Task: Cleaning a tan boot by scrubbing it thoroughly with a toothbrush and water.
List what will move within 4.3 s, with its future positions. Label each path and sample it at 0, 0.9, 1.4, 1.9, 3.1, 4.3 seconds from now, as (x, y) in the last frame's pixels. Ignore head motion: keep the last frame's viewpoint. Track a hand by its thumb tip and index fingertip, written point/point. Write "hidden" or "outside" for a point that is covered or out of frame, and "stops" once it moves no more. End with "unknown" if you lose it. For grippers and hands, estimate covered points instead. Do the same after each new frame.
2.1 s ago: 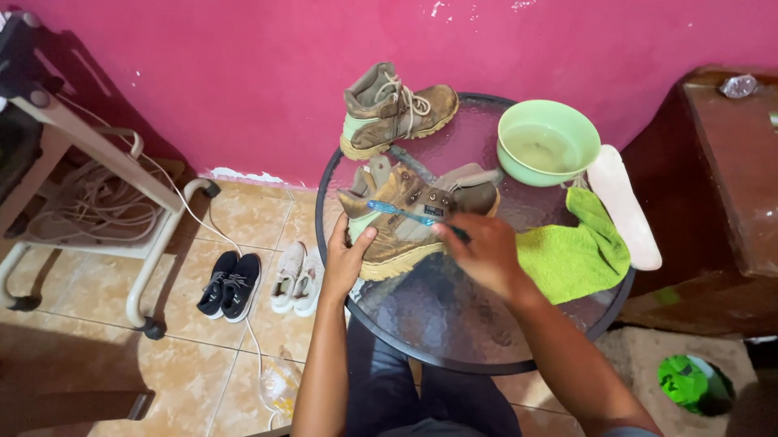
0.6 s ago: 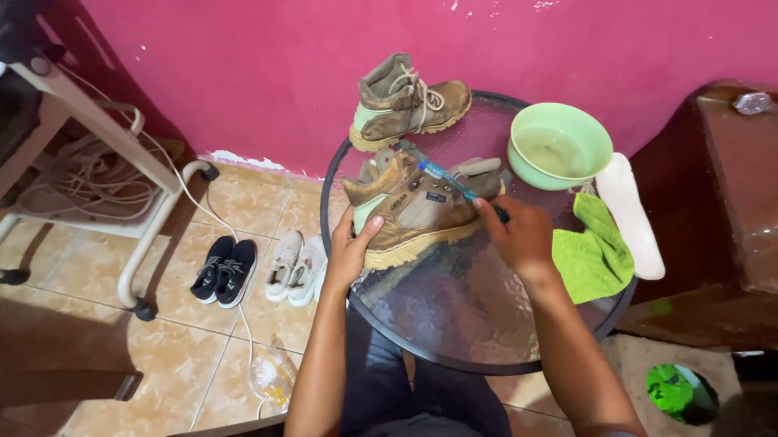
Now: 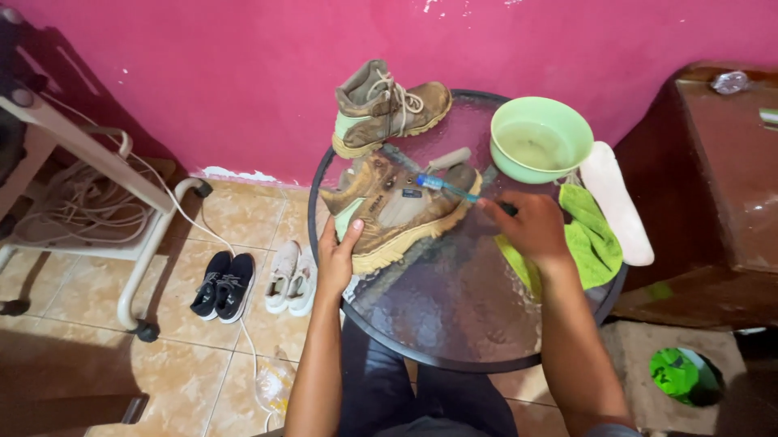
blue toothbrush: (466, 195) (444, 215) (470, 194) (465, 204) (414, 235) (430, 210)
right hand: (482, 206)/(493, 213) (461, 221)/(464, 220) (482, 208)/(491, 207) (480, 208)/(488, 206) (428, 240)/(438, 237) (444, 222)/(449, 222)

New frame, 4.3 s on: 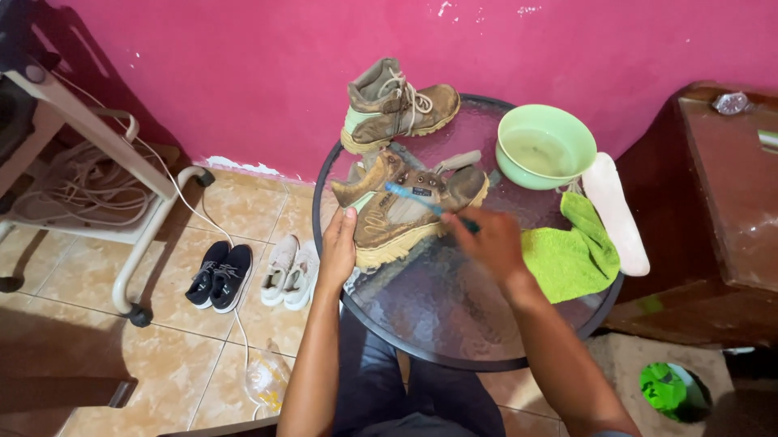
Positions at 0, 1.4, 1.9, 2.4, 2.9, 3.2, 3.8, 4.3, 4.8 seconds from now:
blue toothbrush: (432, 208) (427, 241) (415, 250) (453, 236) (408, 261) (456, 247) (413, 258) (424, 252) (423, 244)
right hand: (445, 220)/(450, 220) (442, 247)/(446, 248) (432, 256)/(436, 255) (468, 242)/(470, 244) (426, 267)/(428, 265) (471, 253)/(472, 247) (429, 264)/(433, 259) (438, 256)/(440, 255) (440, 252)/(443, 252)

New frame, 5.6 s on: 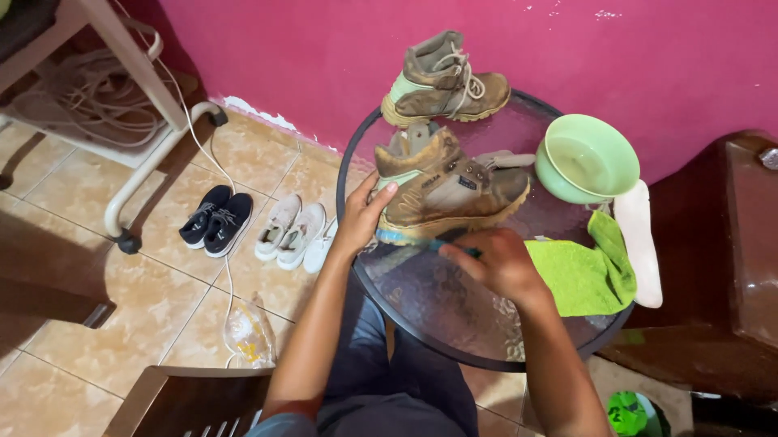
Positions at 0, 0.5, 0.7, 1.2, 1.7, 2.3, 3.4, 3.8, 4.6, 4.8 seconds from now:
blue toothbrush: (428, 243) (438, 234) (439, 240) (443, 240) (436, 242) (456, 235) (458, 235) (453, 244) (475, 230) (461, 240)
left hand: (401, 183)/(393, 161) (393, 190)/(380, 162) (391, 192)/(364, 148) (394, 200)/(372, 156) (393, 197)/(372, 156) (411, 203)/(370, 156) (422, 203)/(372, 156) (427, 211)/(371, 156) (421, 207)/(373, 154) (420, 209)/(372, 157)
right hand: (443, 252)/(448, 252) (453, 243)/(463, 241) (459, 252)/(469, 255) (462, 248)/(470, 254) (457, 251)/(459, 250) (470, 239)/(473, 246) (471, 242)/(482, 254) (464, 248)/(471, 258) (484, 235)/(493, 253) (471, 247)/(481, 261)

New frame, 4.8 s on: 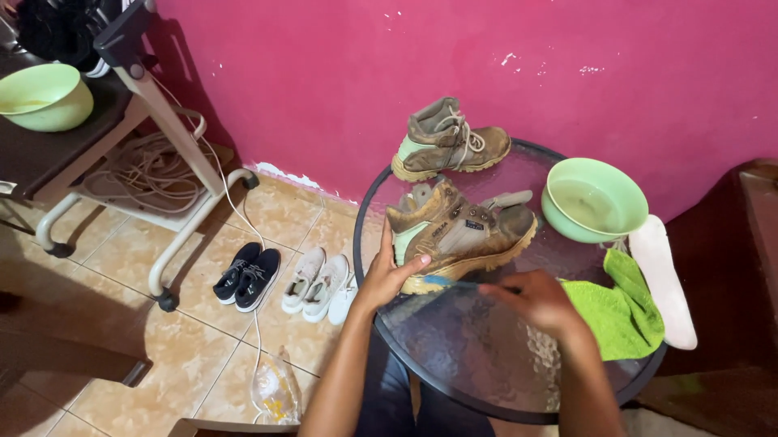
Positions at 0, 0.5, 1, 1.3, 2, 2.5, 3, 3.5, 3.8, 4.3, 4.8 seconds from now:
blue toothbrush: (472, 285) (485, 275) (478, 284) (479, 284) (482, 285) (516, 266) (479, 278) (515, 265) (508, 268) (499, 269) (496, 277)
right hand: (482, 291)/(494, 305) (499, 284)/(508, 302) (491, 293)/(499, 304) (492, 294)/(499, 306) (494, 293)/(506, 303) (529, 276)/(540, 292) (489, 283)/(522, 301) (523, 270)/(541, 297) (516, 277)/(523, 292) (505, 282)/(510, 291) (504, 289)/(514, 303)

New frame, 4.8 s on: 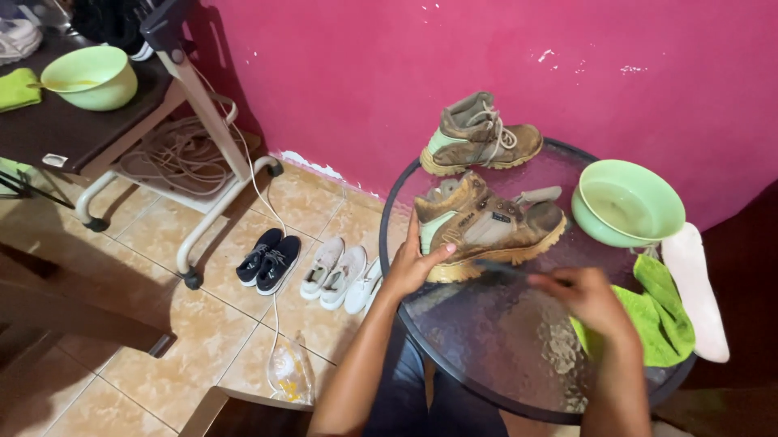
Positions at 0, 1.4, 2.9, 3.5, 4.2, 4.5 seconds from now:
blue toothbrush: (523, 274) (542, 268) (539, 272) (536, 275) (553, 266) (552, 263)
right hand: (531, 287)/(540, 302) (552, 275)/(554, 291) (546, 279)/(574, 302) (543, 284)/(539, 290) (561, 273)/(575, 299) (563, 270)/(573, 296)

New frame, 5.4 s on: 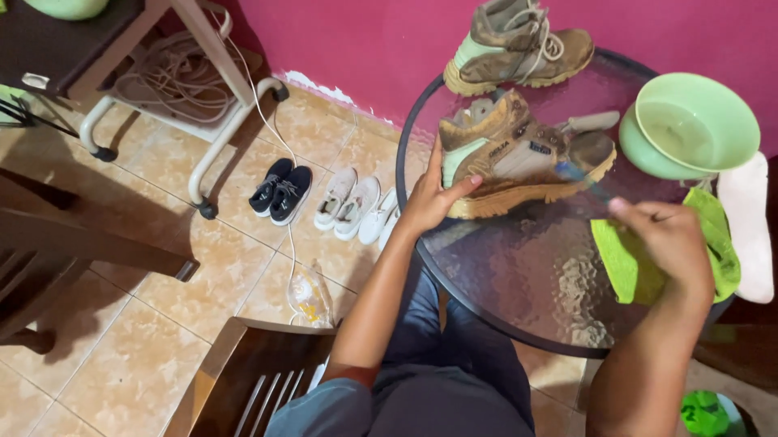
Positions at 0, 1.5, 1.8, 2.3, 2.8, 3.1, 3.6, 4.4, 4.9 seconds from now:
tan boot without laces: (520, 159) (523, 158) (520, 154) (523, 153) (515, 156) (514, 154) (515, 151) (511, 143) (509, 143)
blue toothbrush: (603, 193) (592, 200) (589, 196) (618, 179) (609, 187) (607, 188) (561, 204) (537, 197) (546, 195)
left hand: (478, 176)/(437, 127) (478, 174)/(439, 126) (476, 172)/(433, 127) (479, 168)/(433, 122) (475, 165)/(426, 119) (476, 165)/(426, 118) (491, 186)/(429, 118) (484, 204)/(434, 117) (484, 203)/(435, 119)
right hand: (613, 202)/(612, 220) (605, 210)/(609, 237) (602, 208)/(618, 241) (630, 198)/(633, 227) (622, 212)/(617, 229) (622, 217)/(615, 236) (577, 220)/(584, 237) (545, 210)/(556, 235) (552, 205)/(564, 227)

